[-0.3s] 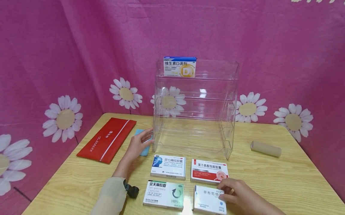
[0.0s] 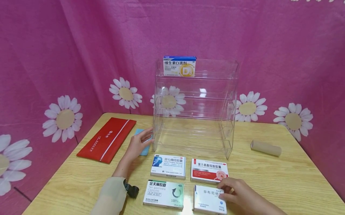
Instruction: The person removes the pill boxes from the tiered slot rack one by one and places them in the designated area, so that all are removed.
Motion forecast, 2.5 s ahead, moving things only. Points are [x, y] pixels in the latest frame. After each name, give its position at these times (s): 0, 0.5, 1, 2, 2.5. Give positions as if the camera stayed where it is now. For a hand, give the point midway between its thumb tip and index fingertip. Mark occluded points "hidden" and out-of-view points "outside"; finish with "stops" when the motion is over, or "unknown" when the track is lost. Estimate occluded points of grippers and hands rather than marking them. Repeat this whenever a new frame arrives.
right hand: [217, 191] [219, 176] [215, 136] [202, 68] [193, 64]

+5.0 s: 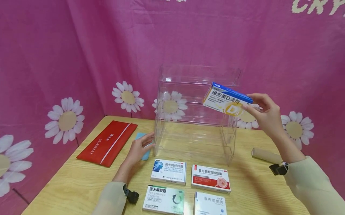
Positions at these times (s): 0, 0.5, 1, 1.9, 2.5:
blue, white and yellow vitamin D box: [227, 100] [240, 135] [254, 165] [259, 188] [256, 187]
right hand: [244, 101] [257, 135] [269, 161] [272, 179] [266, 177]

